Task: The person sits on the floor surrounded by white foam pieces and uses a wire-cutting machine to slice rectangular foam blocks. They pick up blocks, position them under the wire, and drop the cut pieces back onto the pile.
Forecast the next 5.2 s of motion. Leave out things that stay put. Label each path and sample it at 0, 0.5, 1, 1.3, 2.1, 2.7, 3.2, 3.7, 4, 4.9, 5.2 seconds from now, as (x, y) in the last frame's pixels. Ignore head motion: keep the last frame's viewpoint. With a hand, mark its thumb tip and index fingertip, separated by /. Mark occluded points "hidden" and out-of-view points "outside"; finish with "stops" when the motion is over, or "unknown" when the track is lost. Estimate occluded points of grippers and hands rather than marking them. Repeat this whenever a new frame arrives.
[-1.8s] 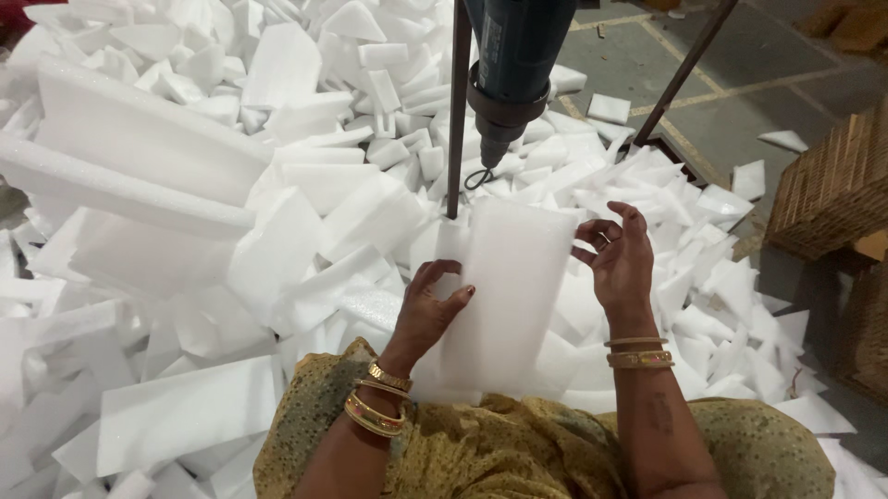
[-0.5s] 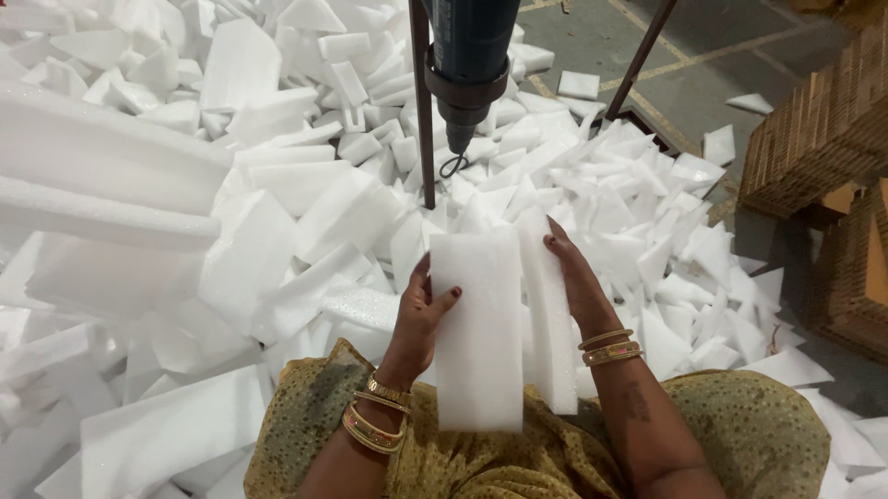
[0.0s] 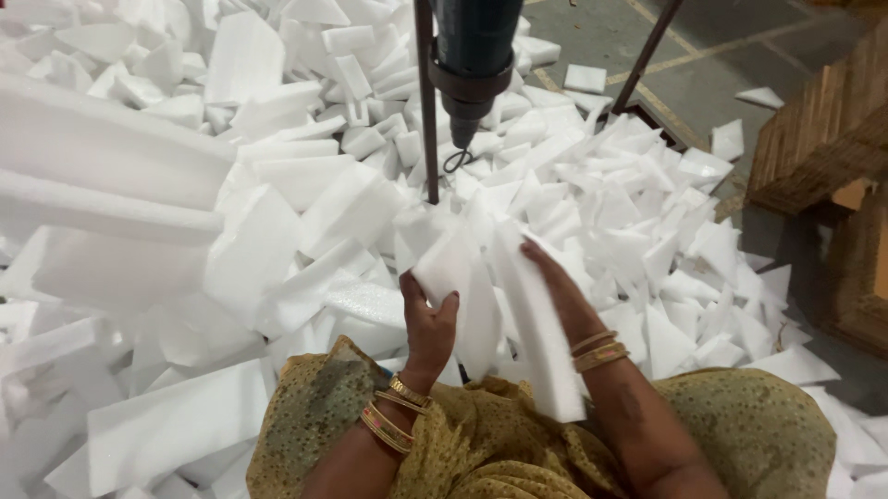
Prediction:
white foam channel piece: (499, 308) (505, 300) (486, 292) (498, 304) (503, 318) (504, 332) (507, 347) (489, 320) (490, 304) stops
left hand: (453, 294)/(422, 262) (483, 313)/(490, 283) (433, 281)/(431, 254) (439, 312)/(435, 260) (432, 272)/(392, 246) (444, 286)/(411, 247) (448, 294)/(428, 263) (427, 263)/(425, 256) (434, 243)/(436, 242) (442, 235)/(441, 234) (437, 229)/(437, 230)
right hand: (527, 255)/(518, 242) (522, 252)/(496, 238) (546, 258)/(514, 226) (568, 224)/(539, 229) (556, 238)/(523, 225) (543, 240)/(526, 233) (520, 249)/(484, 229) (492, 232)/(467, 217) (496, 223)/(479, 204) (496, 215)/(486, 207) (495, 214)/(480, 208)

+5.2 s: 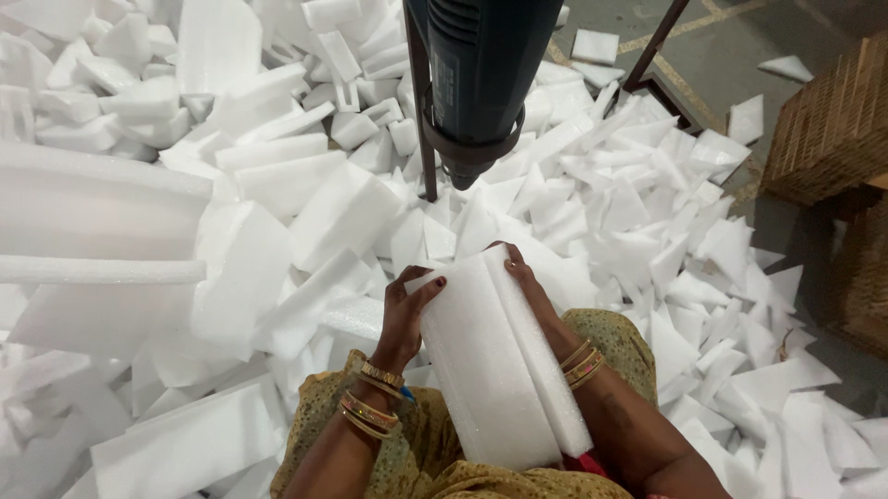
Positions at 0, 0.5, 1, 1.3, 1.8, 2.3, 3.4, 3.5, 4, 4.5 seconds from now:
white foam channel piece: (497, 360) (477, 283) (464, 232) (485, 297) (491, 369) (489, 404) (466, 342) (478, 331) (502, 376) (492, 388)
left hand: (441, 281)/(441, 277) (419, 202)/(423, 202) (402, 147)/(407, 147) (424, 210)/(429, 212) (440, 282)/(434, 284) (438, 317)/(429, 318) (361, 374)/(372, 360) (376, 374)/(384, 364) (452, 387)/(405, 301) (442, 269)/(461, 281)
right hand: (505, 264)/(488, 250) (482, 180)/(461, 176) (478, 125)/(454, 123) (490, 188)/(464, 183) (496, 270)/(476, 239) (499, 308)/(479, 285) (577, 362)/(562, 327) (577, 350)/(570, 318) (562, 269)/(546, 260) (518, 303)/(506, 281)

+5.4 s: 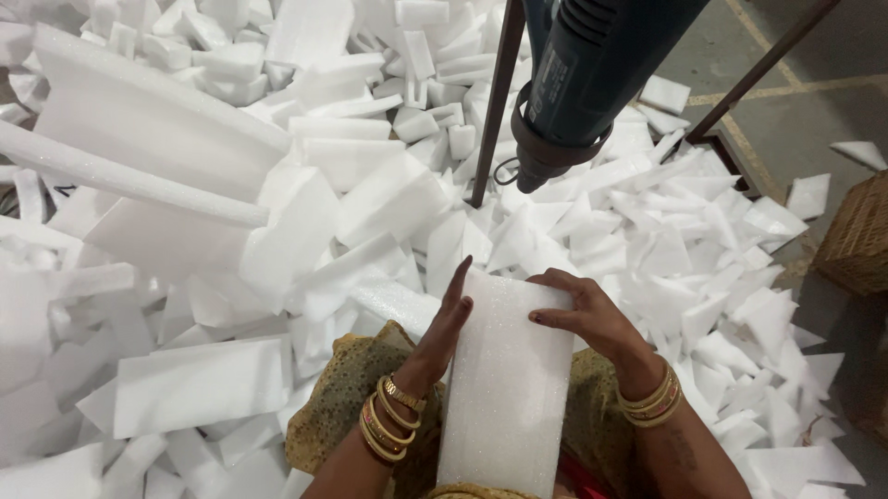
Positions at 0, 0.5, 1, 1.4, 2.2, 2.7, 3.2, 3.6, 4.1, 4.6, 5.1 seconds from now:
white foam channel piece: (508, 381) (513, 364) (527, 303) (528, 259) (524, 365) (539, 355) (551, 358) (549, 378) (602, 355) (591, 348) (582, 339)
left hand: (472, 294)/(469, 256) (488, 266)/(503, 250) (499, 213)/(507, 200) (492, 157)/(506, 157) (490, 249)/(498, 257) (514, 251)/(509, 230) (524, 301)/(519, 269) (519, 265)/(524, 238) (500, 281)/(504, 254) (494, 294)/(472, 238) (419, 383)/(399, 313)
right hand: (531, 316)/(522, 290) (544, 293)/(535, 267) (554, 235)/(545, 213) (555, 168)/(548, 153) (546, 290)/(537, 267) (582, 285)/(578, 261) (598, 282)/(595, 261) (592, 310)/(591, 287) (670, 430)/(684, 389) (672, 383)/(689, 345) (689, 334)/(680, 309)

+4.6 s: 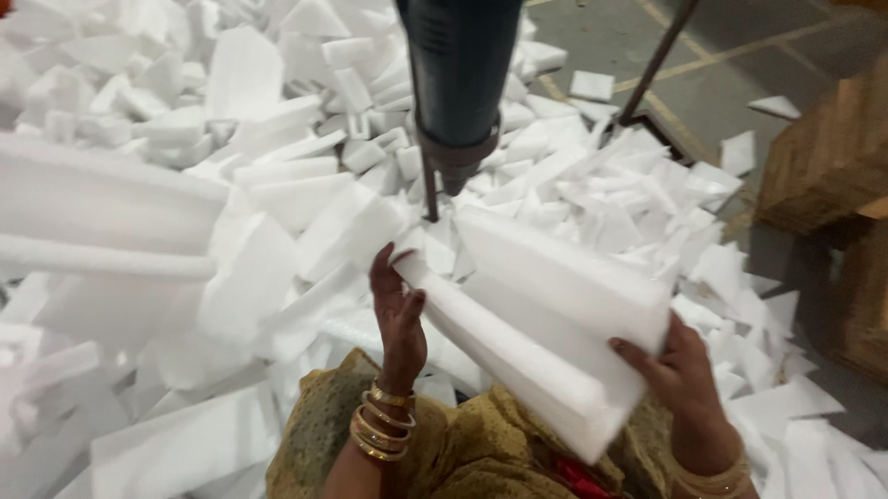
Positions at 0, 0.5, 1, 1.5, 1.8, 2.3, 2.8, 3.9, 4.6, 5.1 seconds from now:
white foam channel piece: (534, 326) (521, 318) (172, 167) hidden hidden hidden hidden hidden hidden hidden
narrow white foam slab: hidden hidden hidden outside outside outside outside outside outside (158, 262)
wide white foam slab: hidden outside outside outside outside outside outside outside outside (198, 219)
left hand: (430, 294)/(403, 248) (373, 391)/(347, 330) (128, 238)/(61, 215) outside outside outside outside outside outside (133, 327)/(90, 299)
right hand: (619, 344)/(628, 306) (622, 294)/(611, 274) (524, 277)/(512, 275) (454, 286)/(451, 283) (364, 317)/(363, 312) outside outside outside outside (241, 250)/(225, 196)

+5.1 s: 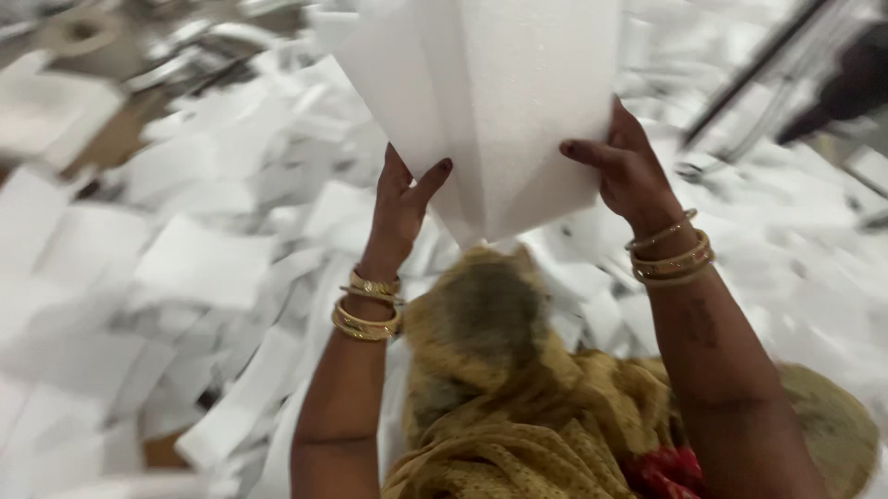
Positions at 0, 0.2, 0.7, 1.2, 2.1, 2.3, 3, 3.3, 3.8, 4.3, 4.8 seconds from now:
narrow white foam slab: (465, 125) (536, 139) hidden hidden hidden hidden hidden hidden hidden hidden hidden
wide white foam slab: (541, 104) (607, 121) (588, 253) hidden hidden hidden hidden hidden hidden hidden hidden
flat white foam slab: (402, 111) (522, 107) (573, 243) (633, 244) (633, 234) (626, 219) (611, 187) (601, 209) (652, 285) (647, 289) (651, 267)
curved white foam slab: hidden hidden hidden hidden hidden (657, 337) (650, 229) (654, 257) (679, 306) (666, 314) (675, 297)
left hand: (444, 168)/(419, 127) (539, 179)/(514, 136) (552, 245)/(540, 210) (603, 259)/(578, 193) (630, 219)/(588, 148) (615, 193)/(567, 135) (612, 167)/(566, 111) (614, 183)/(571, 134) (665, 252)/(647, 197) (663, 261)/(644, 204) (668, 224)/(651, 185)
right hand: (562, 151)/(568, 94) (636, 169)/(649, 119) (608, 279)/(618, 279) (586, 282)/(597, 278) (671, 291)/(681, 287) (664, 348)/(688, 355) (646, 229)/(672, 225) (648, 272)/(672, 265) (718, 291)/(714, 265) (702, 285)/(712, 255) (694, 276)/(723, 247)

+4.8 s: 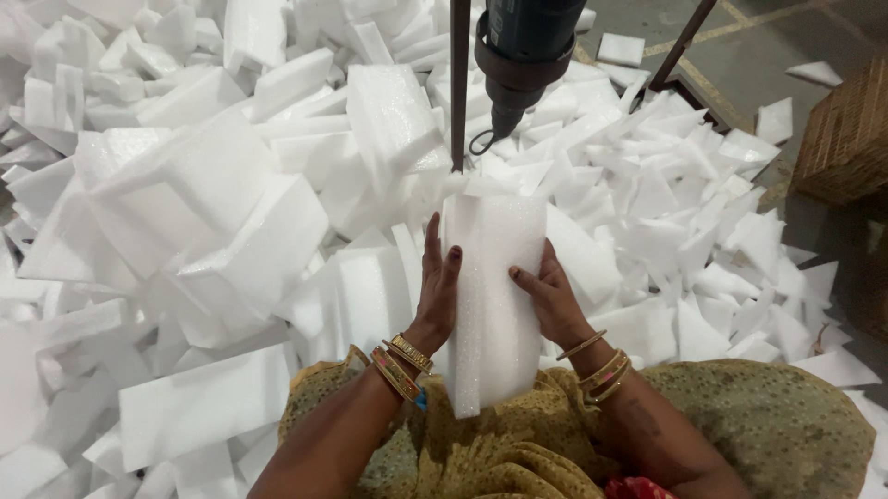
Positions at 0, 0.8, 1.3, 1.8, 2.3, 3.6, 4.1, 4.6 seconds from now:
flat white foam slab: (463, 305) (494, 316) (497, 302) (496, 214) (503, 264) (548, 298) (593, 241) (603, 259)
curved white foam slab: (511, 294) (540, 309) (536, 296) (534, 223) (547, 264) (536, 314) (597, 265) (625, 284)
left hand: (461, 249)/(437, 212) (499, 251)/(473, 220) (490, 230)/(481, 212) (462, 136)/(496, 132) (467, 186)/(510, 184) (491, 264)/(476, 260) (524, 270)/(526, 267) (557, 351)/(556, 334)
right hand: (512, 272)/(520, 230) (544, 253)/(549, 225) (536, 228)/(523, 218) (516, 148)/(502, 153) (527, 181)/(519, 186) (565, 249)/(561, 227) (735, 227)/(717, 216) (699, 213)/(685, 185)

